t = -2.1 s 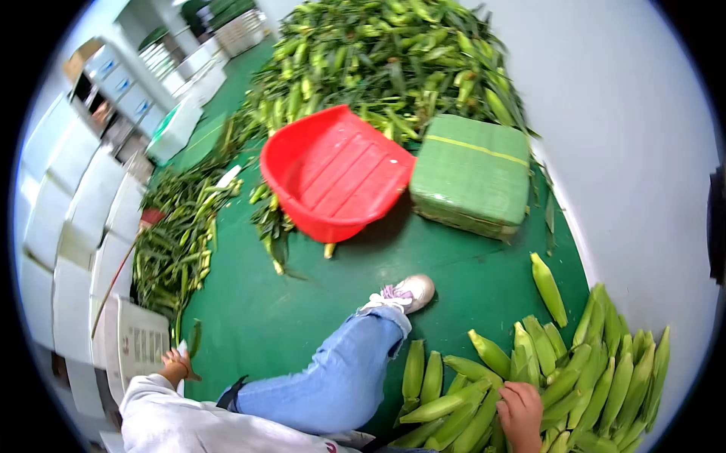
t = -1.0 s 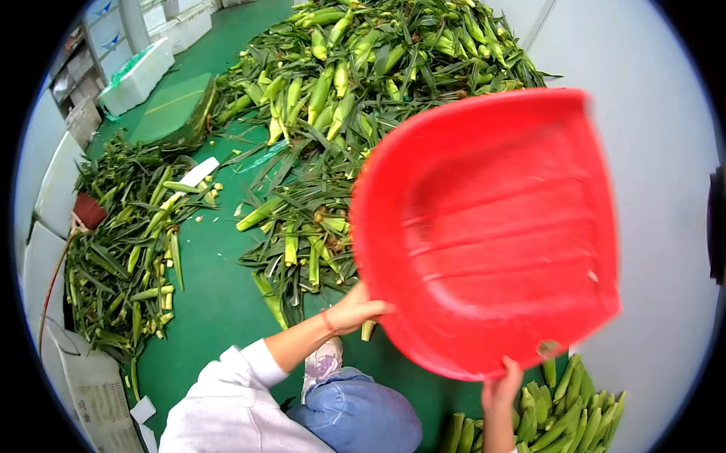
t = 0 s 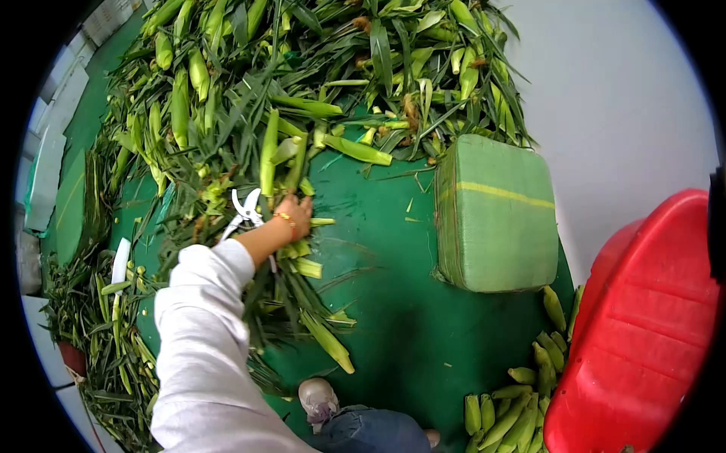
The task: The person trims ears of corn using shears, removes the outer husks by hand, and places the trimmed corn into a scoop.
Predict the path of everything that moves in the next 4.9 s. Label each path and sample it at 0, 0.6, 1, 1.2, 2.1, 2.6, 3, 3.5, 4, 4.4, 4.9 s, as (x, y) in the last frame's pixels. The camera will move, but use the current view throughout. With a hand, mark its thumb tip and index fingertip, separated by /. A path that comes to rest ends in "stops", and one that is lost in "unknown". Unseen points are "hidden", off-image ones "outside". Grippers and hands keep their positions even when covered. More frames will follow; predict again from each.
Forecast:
red plastic scoop: (635, 334) (609, 292) (531, 206) (338, 205) (215, 227) (212, 226) (212, 226) (212, 226) (209, 227) (199, 221) (211, 215)
red-handled pruning shears: (244, 215) (244, 215) (244, 215) (113, 271) (106, 280) (111, 336) (124, 386) hidden (542, 148) (382, 197) (514, 278)
green strapped block seat: (497, 213) (497, 213) (497, 213) (497, 213) (493, 208) (522, 255) (481, 316) (482, 312) (503, 271) (511, 232) (511, 232)
left hand: (306, 227)/(309, 203) (249, 299)/(249, 289) (193, 254)/(164, 233) (182, 248)/(164, 226) (160, 352)/(139, 325) (53, 220)/(39, 227) (97, 374)/(87, 376) outside (253, 277)/(262, 301) (227, 299)/(222, 319) (386, 330)/(359, 335)
right hand: (603, 450)/(603, 439) (598, 421)/(599, 406) (577, 372)/(578, 354) (467, 325)/(466, 298) (489, 217)/(493, 201) (501, 218)/(509, 196) (516, 239)/(508, 225) (518, 220)/(508, 212) (524, 196)/(517, 195) (554, 206)/(550, 204) (531, 136)/(527, 134)

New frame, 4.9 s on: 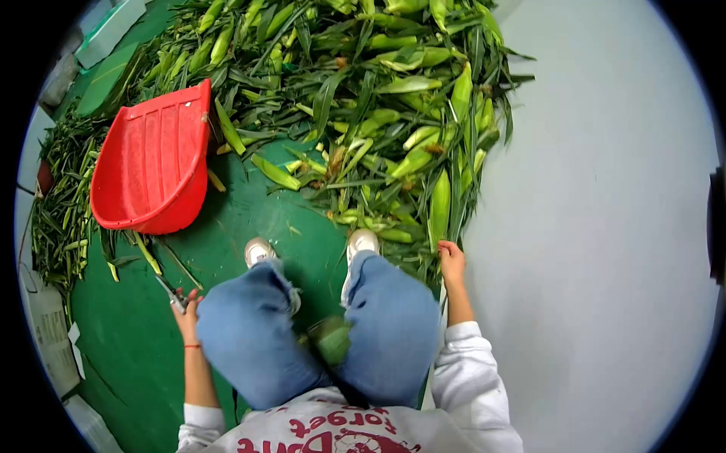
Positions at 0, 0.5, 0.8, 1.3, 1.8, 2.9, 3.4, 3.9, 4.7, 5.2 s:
red-handled pruning shears: (174, 297) (273, 190) (331, 177) (276, 178) (310, 197) (260, 191) (268, 175) (254, 194) (276, 165) (268, 170)
green ear of corn: (440, 210) (427, 201) (371, 156) (348, 153) (354, 146) (337, 141) (313, 145) (304, 167) (289, 150) (279, 152)
left hand: (189, 297)/(176, 287) (293, 195)/(292, 188) (341, 171)/(360, 178) (292, 182)/(286, 166) (317, 190)/(318, 181) (264, 210)/(252, 176) (276, 182)/(273, 159) (269, 191)/(262, 184) (285, 162)/(282, 148) (274, 169)/(274, 156)
right hand: (443, 247)/(442, 243) (425, 221)/(441, 207) (387, 147)/(385, 130) (352, 142)/(345, 145) (353, 139)/(361, 139) (350, 140)/(334, 147) (323, 174)/(338, 155) (322, 192)/(324, 161) (307, 147)/(299, 152) (291, 162)/(290, 142)

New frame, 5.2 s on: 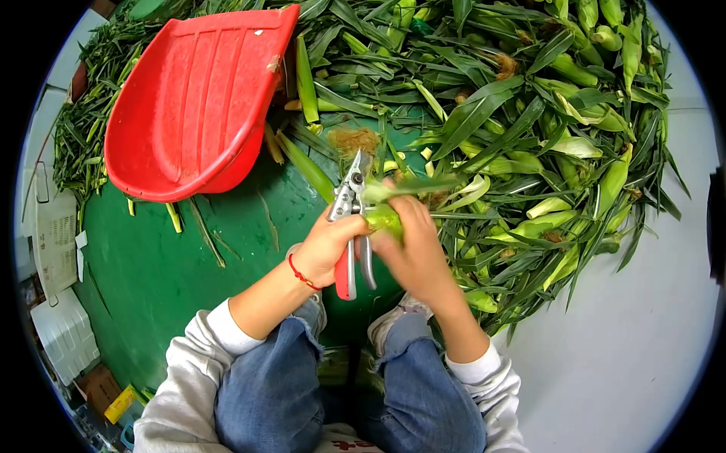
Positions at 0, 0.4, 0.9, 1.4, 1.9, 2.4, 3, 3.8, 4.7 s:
red plastic scoop: (197, 102) (197, 102) (197, 102) (197, 102) (197, 102) (187, 109) (181, 129) stops
red-handled pruning shears: (352, 217) (344, 223) (336, 182) (226, 212) (175, 118) (198, 210) (303, 265) (383, 277) (353, 277)
green ear of corn: (383, 221) (427, 224) (409, 254) (261, 164) (207, 114) (146, 165) stops
green ear of corn: (544, 224) (544, 224) (544, 224) (544, 224) (535, 238) (477, 270) (465, 231) (483, 234) (465, 213)
left hand: (363, 222)/(369, 191) (357, 249)/(377, 200) (344, 204)/(342, 173) (233, 154)/(258, 136) (192, 108)/(185, 105) (182, 210)/(186, 197) (316, 262)/(332, 244) (396, 281)/(409, 261) (383, 269)/(379, 251)
right hand: (395, 231)/(403, 186) (418, 250)/(421, 213) (425, 244)/(396, 237) (508, 218)/(502, 207) (540, 232)/(542, 230) (477, 290)/(478, 244) (516, 249)/(481, 170) (495, 245)/(508, 209) (477, 217)/(461, 205)

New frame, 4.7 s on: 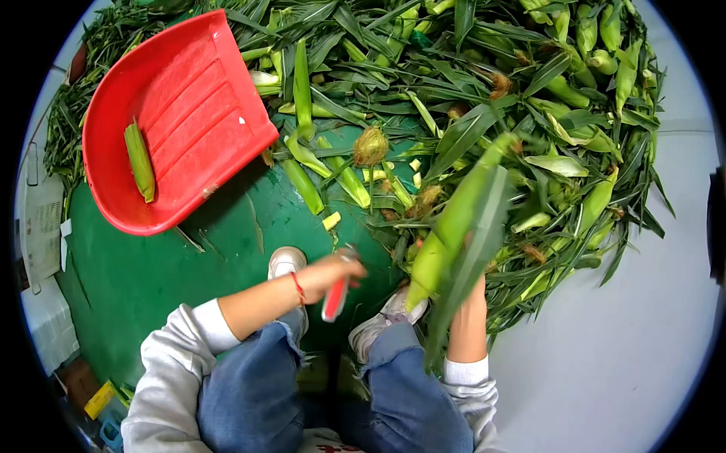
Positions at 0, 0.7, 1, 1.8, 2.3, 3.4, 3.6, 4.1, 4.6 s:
red-handled pruning shears: (339, 283) (342, 246) (325, 234) (330, 251) (145, 178) (317, 219) (344, 255) (374, 294) (370, 280)
green ear of corn: (454, 226) (408, 242) (431, 259) (364, 231) (150, 157) (159, 176) stops
green ear of corn: (597, 200) (597, 200) (597, 200) (597, 200) (600, 195) (400, 253) (410, 231) (478, 243) (470, 239)
left hand: (369, 277)/(365, 259) (348, 262)/(364, 228) (331, 257)/(351, 226) (346, 248)/(349, 223) (138, 153)/(147, 155) (341, 244)/(348, 215) (369, 278)/(374, 246) (378, 304)/(394, 270) (377, 287)/(396, 264)
right hand: (464, 231)/(448, 218) (411, 271)/(431, 240) (436, 274)/(431, 243) (390, 240)/(396, 216) (578, 207)/(602, 214) (443, 267)/(430, 236) (450, 244)/(456, 221) (506, 247)/(504, 229) (489, 243)/(489, 224)

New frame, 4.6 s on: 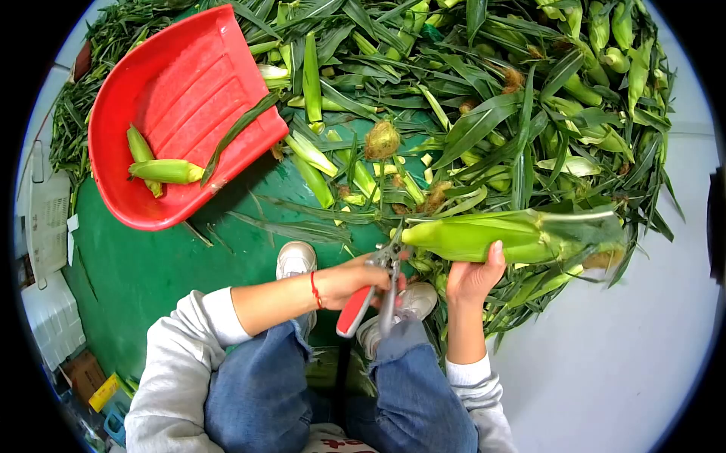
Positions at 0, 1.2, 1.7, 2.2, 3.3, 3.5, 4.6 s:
red-handled pruning shears: (380, 277) (383, 287) (360, 259) (386, 212) (374, 261) (356, 199) (375, 255)
green ear of corn: (482, 238) (479, 236) (476, 235) (417, 226) (429, 229) (417, 238) (424, 233)
left hand: (387, 284)/(406, 261) (396, 288)/(411, 264) (378, 264)/(380, 232) (390, 225)/(378, 173) (379, 274)/(383, 214) (369, 208)/(364, 175) (381, 271)/(380, 210)
right hand: (501, 242)/(501, 222) (501, 245)/(494, 217) (514, 236)/(482, 212) (415, 242)/(435, 207) (423, 239)/(451, 211) (416, 253)/(431, 217) (410, 249)/(439, 209)

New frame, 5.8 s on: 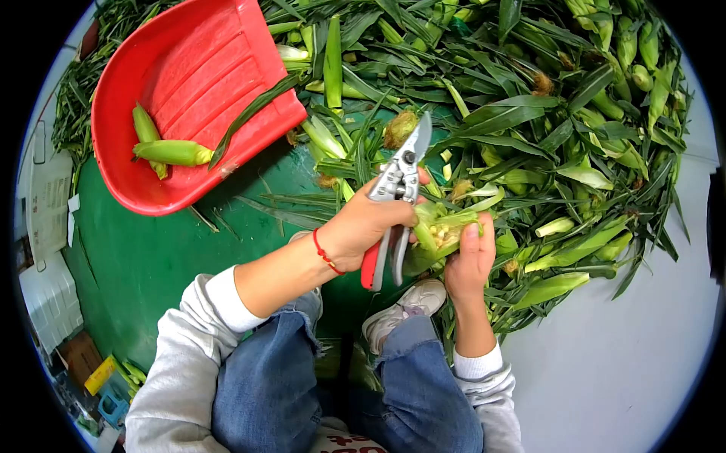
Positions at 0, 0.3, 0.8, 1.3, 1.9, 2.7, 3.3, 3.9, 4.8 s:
red plastic scoop: (193, 104) (193, 104) (193, 104) (179, 92) (187, 102) (111, 80) (158, 79) (157, 113) (176, 107)
red-handled pruning shears: (395, 198) (383, 195) (365, 207) (190, 146) (118, 207) (111, 153) (199, 161) (245, 198) (417, 247)
green ear of corn: (437, 236) (424, 243) (426, 241) (204, 120) (188, 127) stops
left hand: (413, 221)/(426, 182) (389, 223)/(412, 177) (386, 258)/(380, 197) (178, 114)/(188, 113) (123, 191)/(116, 194) (123, 155)/(102, 135) (193, 168)/(188, 147) (237, 211)/(231, 183) (446, 255)/(450, 228)
right hand: (463, 222)/(456, 221) (483, 219)/(465, 208) (425, 220)/(422, 204) (274, 106)/(263, 87) (314, 126)/(327, 120) (242, 14)/(255, 0) (280, 80)/(266, 90) (468, 298)/(459, 290) (580, 216)/(561, 198)

